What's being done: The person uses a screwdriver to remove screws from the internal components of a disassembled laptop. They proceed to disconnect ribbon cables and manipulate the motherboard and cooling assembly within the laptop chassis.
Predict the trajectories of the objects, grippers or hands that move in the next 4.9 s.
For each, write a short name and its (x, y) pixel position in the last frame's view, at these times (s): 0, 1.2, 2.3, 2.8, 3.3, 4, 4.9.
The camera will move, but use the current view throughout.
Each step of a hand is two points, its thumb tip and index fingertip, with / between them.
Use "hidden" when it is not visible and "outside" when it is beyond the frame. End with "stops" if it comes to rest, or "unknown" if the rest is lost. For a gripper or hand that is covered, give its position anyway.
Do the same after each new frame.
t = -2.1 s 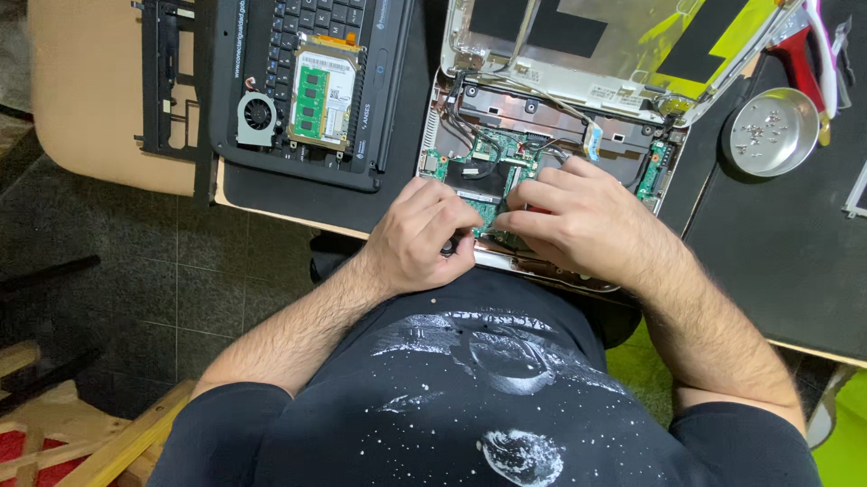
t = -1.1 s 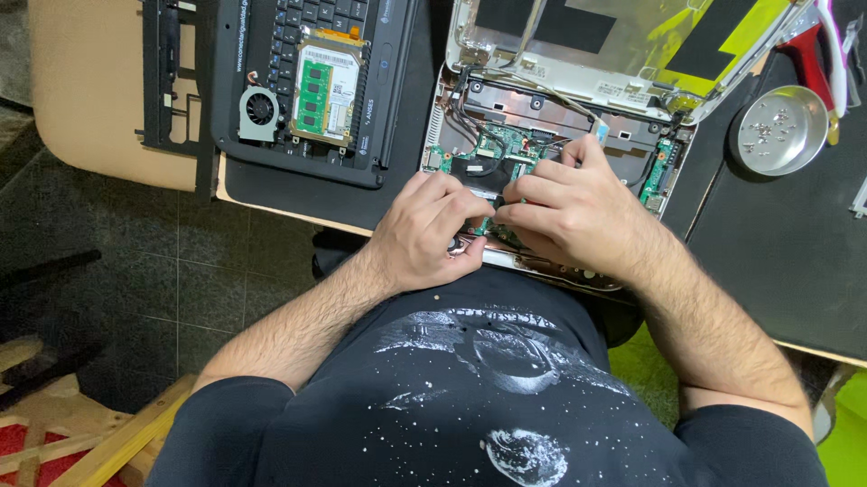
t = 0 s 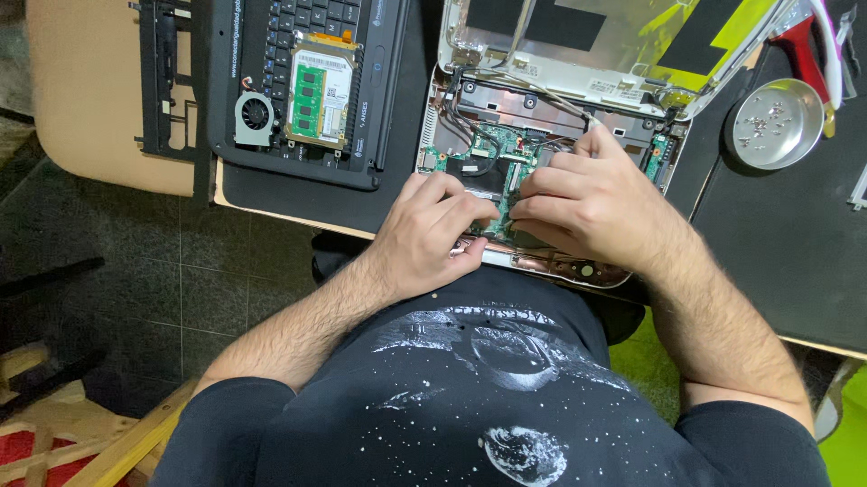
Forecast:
red and orange screwdriver: hidden hidden (648, 245) (641, 242) hidden hidden (658, 294)
left hand: (479, 235)/(492, 214) (482, 234)/(490, 229) (592, 247)/(597, 243) (604, 229)/(629, 224) (618, 232)/(637, 225) (631, 237)/(634, 235) (645, 271)/(647, 250)
right hand: (504, 219)/(527, 214) (509, 224)/(520, 219) (656, 249)/(667, 241) (649, 243)/(657, 243) (646, 242)/(653, 241) (647, 243)/(656, 242) (610, 270)/(615, 276)

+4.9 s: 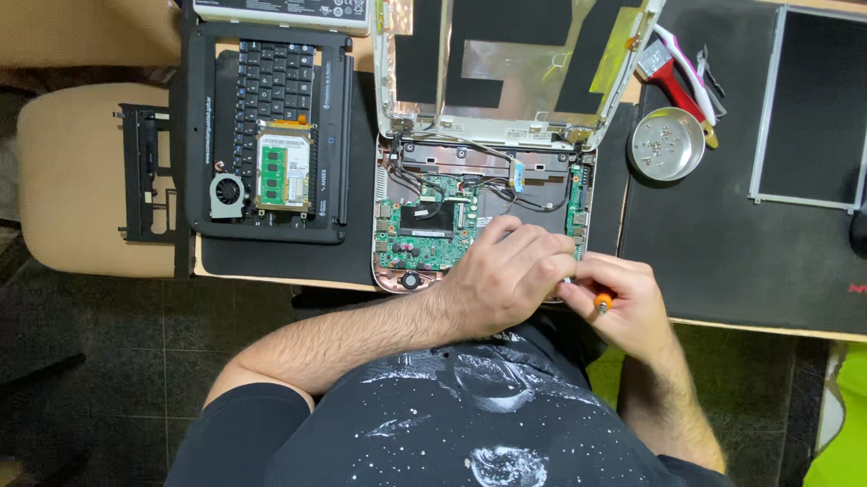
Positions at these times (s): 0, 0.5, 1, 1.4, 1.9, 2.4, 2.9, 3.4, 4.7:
red and orange screwdriver: (601, 300) (620, 283) (611, 271) (614, 278) (620, 270) (611, 269) (609, 268) (609, 267) (648, 230)
thin gray connector cable: hidden (537, 270) (516, 264) (500, 265) (342, 176) (336, 172) (322, 170) stops
left hand: (574, 279)/(572, 260) (495, 284)/(500, 275) (439, 275)/(451, 269) (431, 274)/(439, 269) (312, 226)/(317, 232) (317, 217)/(307, 224) (322, 215)/(315, 215) (329, 218)/(317, 215) (366, 238)/(394, 221)
right hand: (558, 286)/(563, 291) (572, 257)/(572, 265) (567, 244)/(563, 255) (562, 257)/(565, 250) (589, 235)/(595, 245) (585, 232)/(588, 245) (582, 229)/(584, 240) (582, 229)/(584, 240) (632, 218)/(646, 209)

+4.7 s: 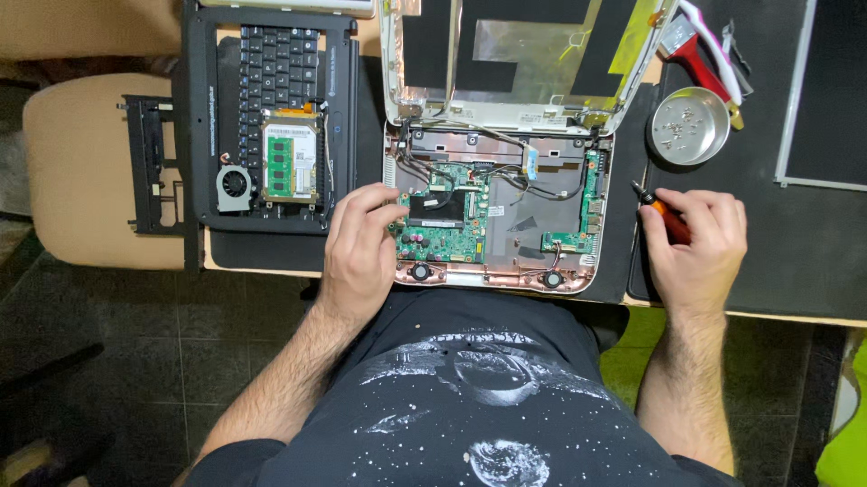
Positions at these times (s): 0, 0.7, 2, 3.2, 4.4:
red and orange screwdriver: (665, 215) (668, 216) (593, 252) (568, 254) (568, 257)
left hand: (373, 227)/(401, 209) (430, 193)/(439, 191) (546, 239)/(565, 229) (529, 251)/(555, 215) (527, 250)/(554, 214)
right hand: (648, 203)/(663, 193) (650, 203)/(662, 199) (595, 252)/(585, 245) (569, 253)/(569, 251) (565, 253)/(564, 249)

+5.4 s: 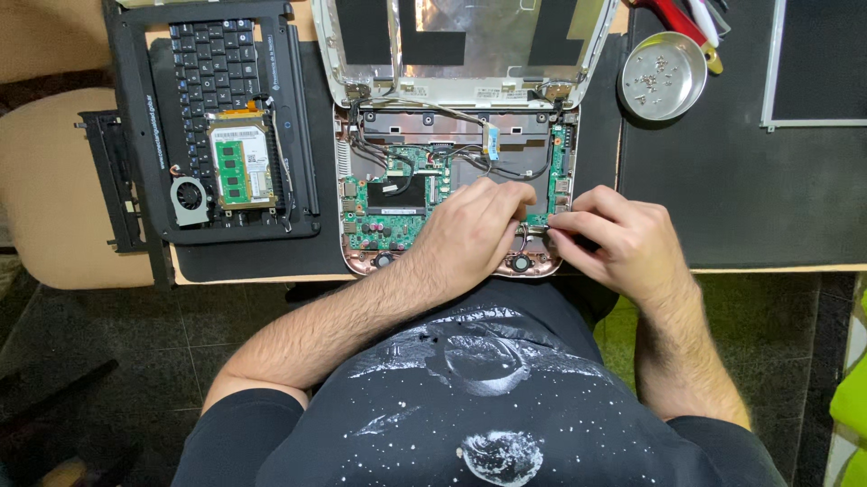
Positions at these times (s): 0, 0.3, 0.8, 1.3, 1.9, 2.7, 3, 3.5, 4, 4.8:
red and orange screwdriver: (553, 231) (551, 230) (553, 228) (556, 232) (595, 224) (591, 223) (591, 224) (591, 225) (590, 224) (613, 219)
left hand: (508, 221)/(531, 196) (510, 216)/(536, 193) (524, 211)/(539, 201) (520, 214)/(534, 211) (516, 231)/(513, 229) (507, 225)/(499, 233) (506, 229)/(511, 222) (508, 239)/(512, 225) (509, 229)/(514, 226) (510, 235)/(520, 211)
right hand: (554, 227)/(556, 225) (553, 224)/(556, 226) (551, 222)/(556, 224) (555, 226)/(555, 226) (565, 219)/(569, 215) (564, 217)/(568, 213) (564, 217)/(567, 213) (565, 218)/(568, 215) (564, 219)/(568, 216) (593, 223)/(642, 188)

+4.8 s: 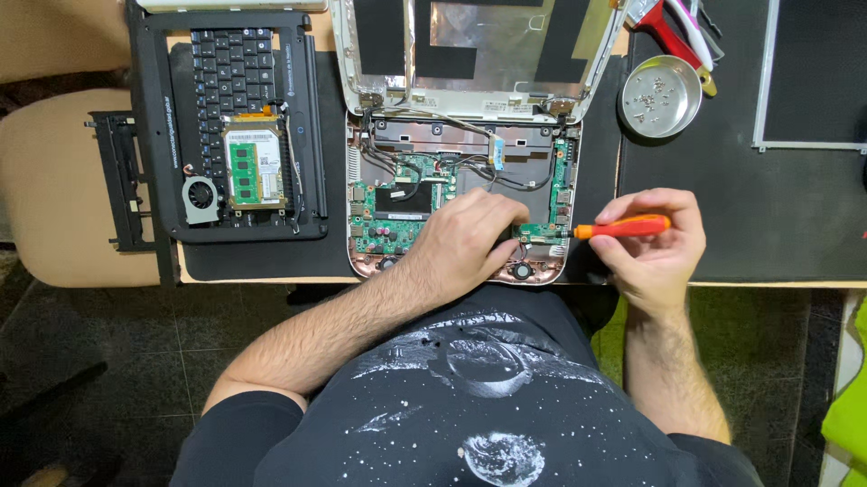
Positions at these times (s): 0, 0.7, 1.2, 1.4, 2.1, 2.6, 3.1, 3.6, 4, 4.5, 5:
red and orange screwdriver: (612, 229) (574, 236) (564, 241) (558, 245) (552, 244) (558, 246) (557, 254) (557, 251) (560, 249) (561, 249) (553, 238)
right hand: (594, 232)/(640, 199) (558, 238)/(585, 210) (546, 242)/(572, 219) (539, 249)/(577, 219) (564, 251)/(551, 246) (563, 263)/(582, 234) (555, 267)/(556, 246) (554, 265)/(570, 241) (557, 265)/(566, 237) (550, 263)/(567, 237) (573, 240)/(559, 226)

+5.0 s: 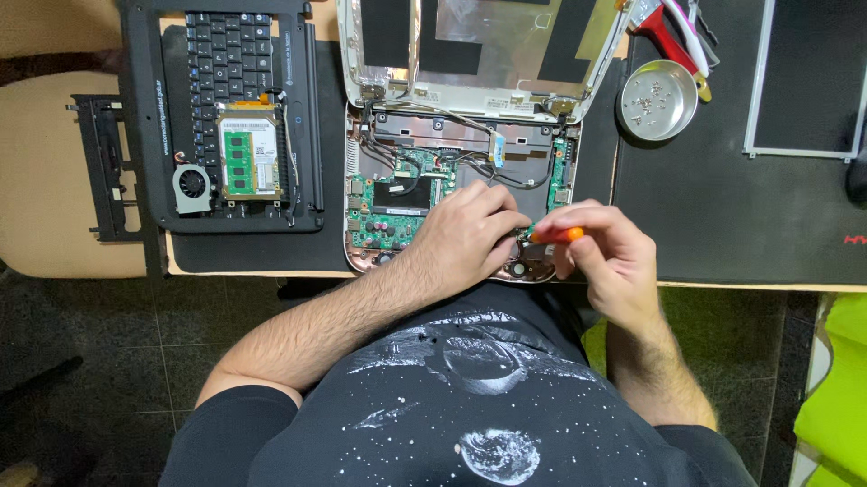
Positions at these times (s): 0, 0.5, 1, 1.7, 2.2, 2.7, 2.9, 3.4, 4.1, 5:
red and orange screwdriver: (554, 235) (560, 226) (571, 219) (577, 220) (565, 230) (556, 229) (568, 224) (571, 219) (565, 229) (559, 230)
right hand: (574, 238)/(559, 224) (557, 231)/(559, 202) (563, 225)/(573, 200) (572, 223)/(583, 200) (567, 234)/(569, 208) (575, 236)/(553, 203) (556, 231)/(565, 204) (565, 224)/(572, 198) (563, 234)/(563, 204) (580, 239)/(564, 195)

